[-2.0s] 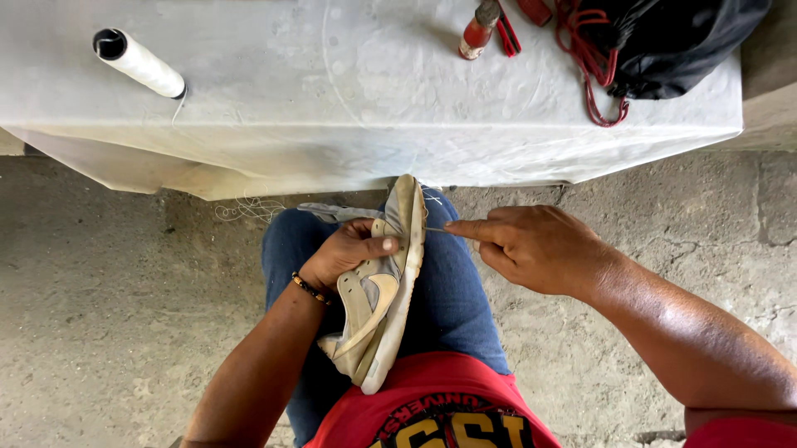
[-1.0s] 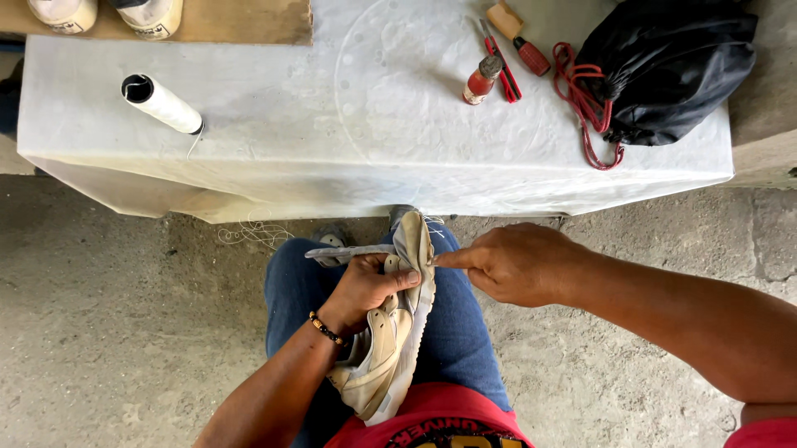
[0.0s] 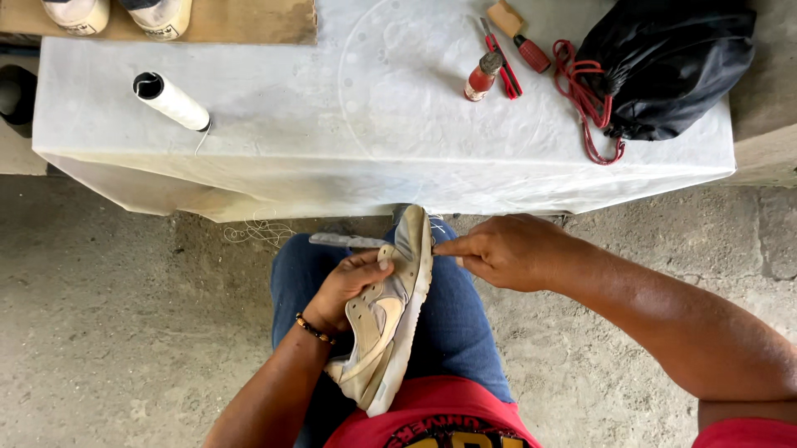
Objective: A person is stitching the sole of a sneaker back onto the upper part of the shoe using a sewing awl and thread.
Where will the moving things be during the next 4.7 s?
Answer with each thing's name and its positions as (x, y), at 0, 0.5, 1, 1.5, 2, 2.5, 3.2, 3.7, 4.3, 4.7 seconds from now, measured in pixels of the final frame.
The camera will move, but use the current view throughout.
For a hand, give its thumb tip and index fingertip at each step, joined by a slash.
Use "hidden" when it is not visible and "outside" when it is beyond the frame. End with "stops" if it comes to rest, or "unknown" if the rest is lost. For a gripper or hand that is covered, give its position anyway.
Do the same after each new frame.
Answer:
sewing awl: (456, 251) (456, 253) (453, 251) (454, 254) (454, 255) (459, 255) (496, 269) (440, 261) (433, 261) (452, 260)
white stitching thread: (438, 227) (321, 265) (342, 261) (380, 265) hidden hidden (447, 245) (430, 239) stops
left hand: (392, 265)/(402, 264) (345, 277)/(334, 275) (303, 263)/(309, 265) (385, 275)/(398, 267) (396, 277)/(411, 264) (392, 273)/(407, 264) (381, 266)/(386, 264) (359, 273)/(352, 290) (375, 270)/(368, 257) (384, 284)/(390, 267)
right hand: (462, 256)/(440, 250) (461, 258)/(438, 251) (455, 257)/(436, 252) (438, 257)/(438, 258) (432, 262)/(435, 265) (424, 258)/(473, 264) (483, 239)/(476, 258) (402, 274)/(424, 265) (400, 276)/(415, 269) (447, 259)/(431, 250)

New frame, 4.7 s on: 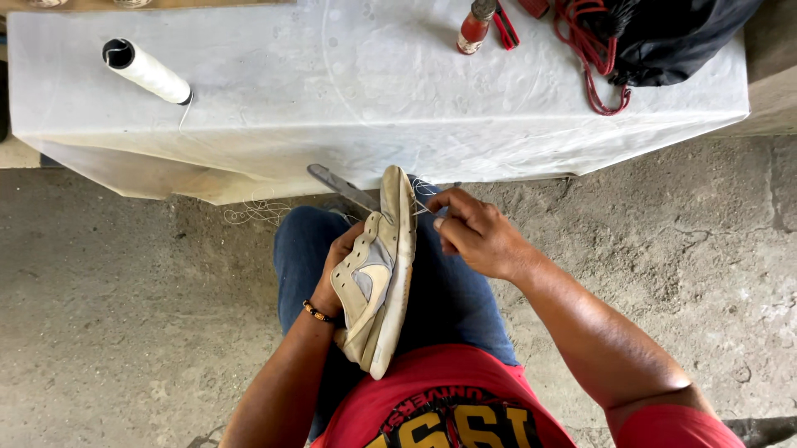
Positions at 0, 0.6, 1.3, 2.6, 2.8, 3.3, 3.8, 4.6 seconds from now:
sewing awl: (451, 220) (454, 218) (455, 223) (484, 192) (448, 213) (478, 237) (434, 206) (428, 215)
white stitching thread: (423, 203) (423, 204) (422, 210) (447, 186) (433, 202) (457, 204) (419, 208) (340, 223)
left hand: (383, 250)/(389, 232) (382, 250)/(385, 227) (384, 251)/(387, 229) (382, 248)/(387, 224) (382, 249)/(386, 224) (385, 249)/(390, 225) (370, 241)/(364, 241) (311, 222)/(300, 251)
right hand: (445, 219)/(429, 212) (444, 217)/(431, 207) (450, 220)/(439, 216) (473, 185)/(467, 148) (420, 215)/(416, 191) (479, 200)/(476, 223) (395, 231)/(426, 213) (401, 230)/(422, 227)

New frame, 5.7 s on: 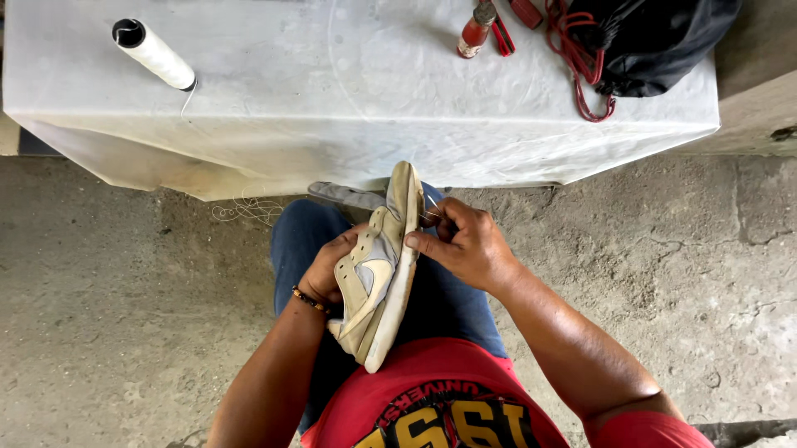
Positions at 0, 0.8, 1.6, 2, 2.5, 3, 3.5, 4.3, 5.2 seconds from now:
beige and grey sneaker: (380, 271) (346, 272) (314, 303) (349, 282) (359, 275) (370, 272) (369, 269) (373, 268) (378, 270)
sewing awl: (446, 219) (438, 215) (449, 210) (440, 205) (416, 198) (436, 221) (438, 221) (439, 212) (445, 212)
white stitching thread: (428, 215) (412, 208) (409, 212) (407, 214) (407, 214) (407, 214) (407, 214) (407, 214) hidden
left hand: (364, 236)/(387, 224) (352, 251)/(372, 235) (312, 295)/(322, 271) (363, 249)/(376, 227) (351, 247)/(373, 223) (343, 238)/(369, 227) (349, 240)/(370, 228) (375, 231)/(385, 223) (385, 230)/(393, 221)
right hand: (411, 237)/(428, 223) (416, 214)/(418, 198) (415, 216)/(428, 190) (432, 203)/(419, 197) (404, 205)/(395, 181) (442, 231)/(418, 208) (444, 229)/(419, 212) (460, 214)/(423, 209) (455, 213)/(423, 212)

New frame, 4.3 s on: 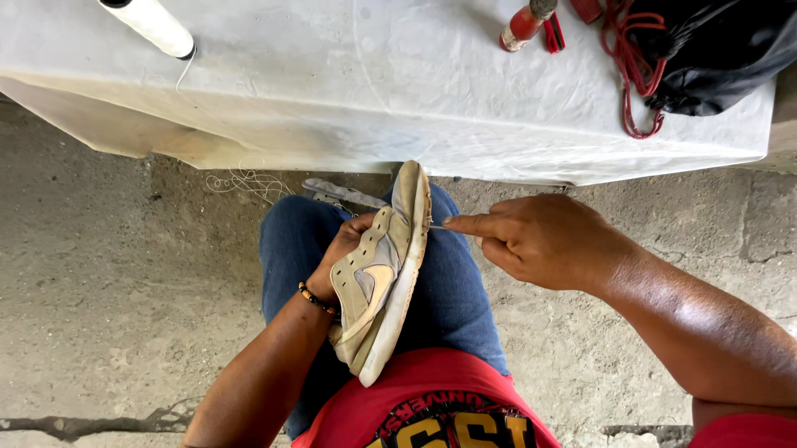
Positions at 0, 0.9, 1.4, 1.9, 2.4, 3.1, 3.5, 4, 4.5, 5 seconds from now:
sewing awl: (463, 230) (471, 233) (458, 237) (468, 229) (470, 226) (461, 230) (460, 229) (451, 228) (466, 232) (482, 232)
white stitching thread: (431, 220) hidden hidden (341, 236) (375, 235) (353, 221) (389, 222) (434, 223) (428, 217) (446, 216)
left hand: (385, 233)/(396, 224) (397, 234)/(406, 224) (413, 234)/(417, 224) (329, 211)/(321, 214) (391, 235)/(389, 224) (302, 218)/(313, 223) (392, 233)/(405, 223) (388, 244)/(397, 234) (386, 242)/(389, 220) (396, 238)/(395, 221)
right hand: (487, 237)/(445, 224) (484, 237)/(446, 228) (469, 241)/(438, 238) (475, 236)/(450, 227) (477, 229)/(453, 224) (463, 229)/(448, 229) (443, 237)/(446, 233) (425, 234)/(454, 236) (427, 238)/(458, 232) (456, 230)/(463, 235)

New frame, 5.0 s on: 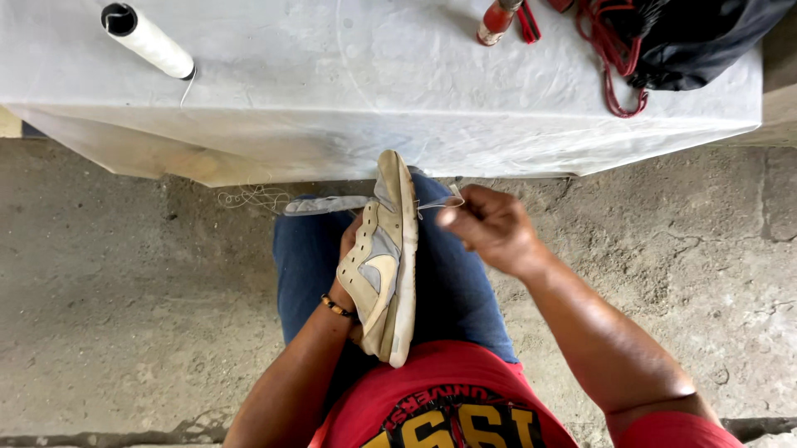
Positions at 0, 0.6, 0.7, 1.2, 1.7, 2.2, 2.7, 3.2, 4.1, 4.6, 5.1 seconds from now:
sewing awl: (471, 214) (453, 214) (459, 213) (452, 210) (459, 210) (510, 205) (446, 202) (475, 215) (436, 204) (433, 207) (429, 208)
white stitching thread: (438, 204) (422, 202) (424, 201) (423, 203) (424, 202) (440, 175) (419, 191) (429, 200) (423, 199) (422, 204) (342, 225)
left hand: (393, 231)/(392, 215) (354, 230)/(344, 213) (352, 227)/(342, 211) (374, 234)/(366, 214) (380, 239)/(370, 211) (383, 246)/(381, 220) (385, 249)/(384, 227) (380, 242)/(380, 238) (372, 241)/(362, 243) (341, 228)/(327, 259) (313, 227)/(296, 266)
right hand: (445, 213)/(453, 219) (438, 217)/(429, 210) (450, 213)/(437, 206) (447, 210)/(433, 205) (449, 208)/(438, 201) (513, 183)/(488, 136) (424, 202)/(421, 191) (465, 191)/(449, 202) (399, 219)/(429, 205) (399, 218)/(424, 214) (401, 218)/(426, 221)

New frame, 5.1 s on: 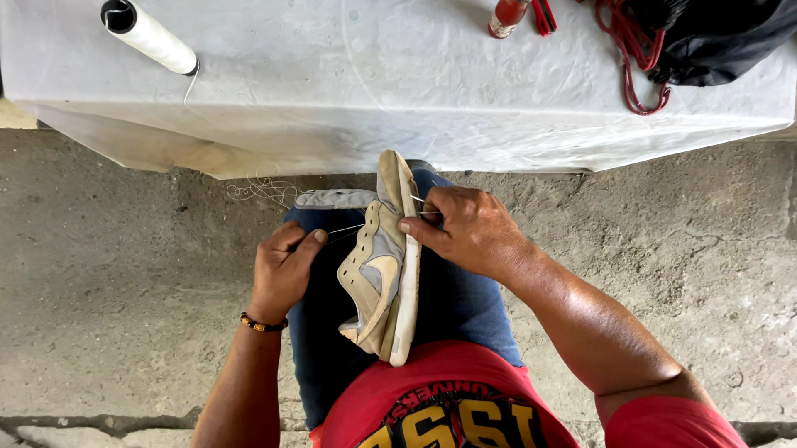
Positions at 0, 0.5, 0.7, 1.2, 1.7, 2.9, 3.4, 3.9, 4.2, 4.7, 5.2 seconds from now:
beige and grey sneaker: (384, 264) (384, 261) (390, 262) (386, 265) (387, 274) stops
sewing awl: (436, 209) (484, 205) (491, 193) (451, 205) (459, 236) (465, 237) (466, 227) (466, 226) (471, 228) (462, 227) (460, 219)
white stitching thread: (345, 229) (431, 207) (443, 190) (437, 180) stops
left hand: (318, 227)/(301, 266) (346, 215)/(362, 236) (386, 238)/(390, 235) (398, 244)/(399, 230) (388, 241)/(393, 226) (400, 241)/(401, 233) (414, 239)/(410, 233) (415, 234)/(413, 233) (421, 230)/(421, 228) (428, 234)/(420, 230) (412, 230)/(408, 225)
right hand: (406, 219)/(432, 222) (457, 175)/(449, 198) (463, 168)/(462, 162) (438, 194)/(422, 174) (461, 240)/(438, 214) (480, 246)/(446, 230) (484, 234)/(449, 224) (485, 233)/(449, 222) (488, 235)/(449, 220) (477, 237)/(440, 227) (472, 225)/(445, 217)

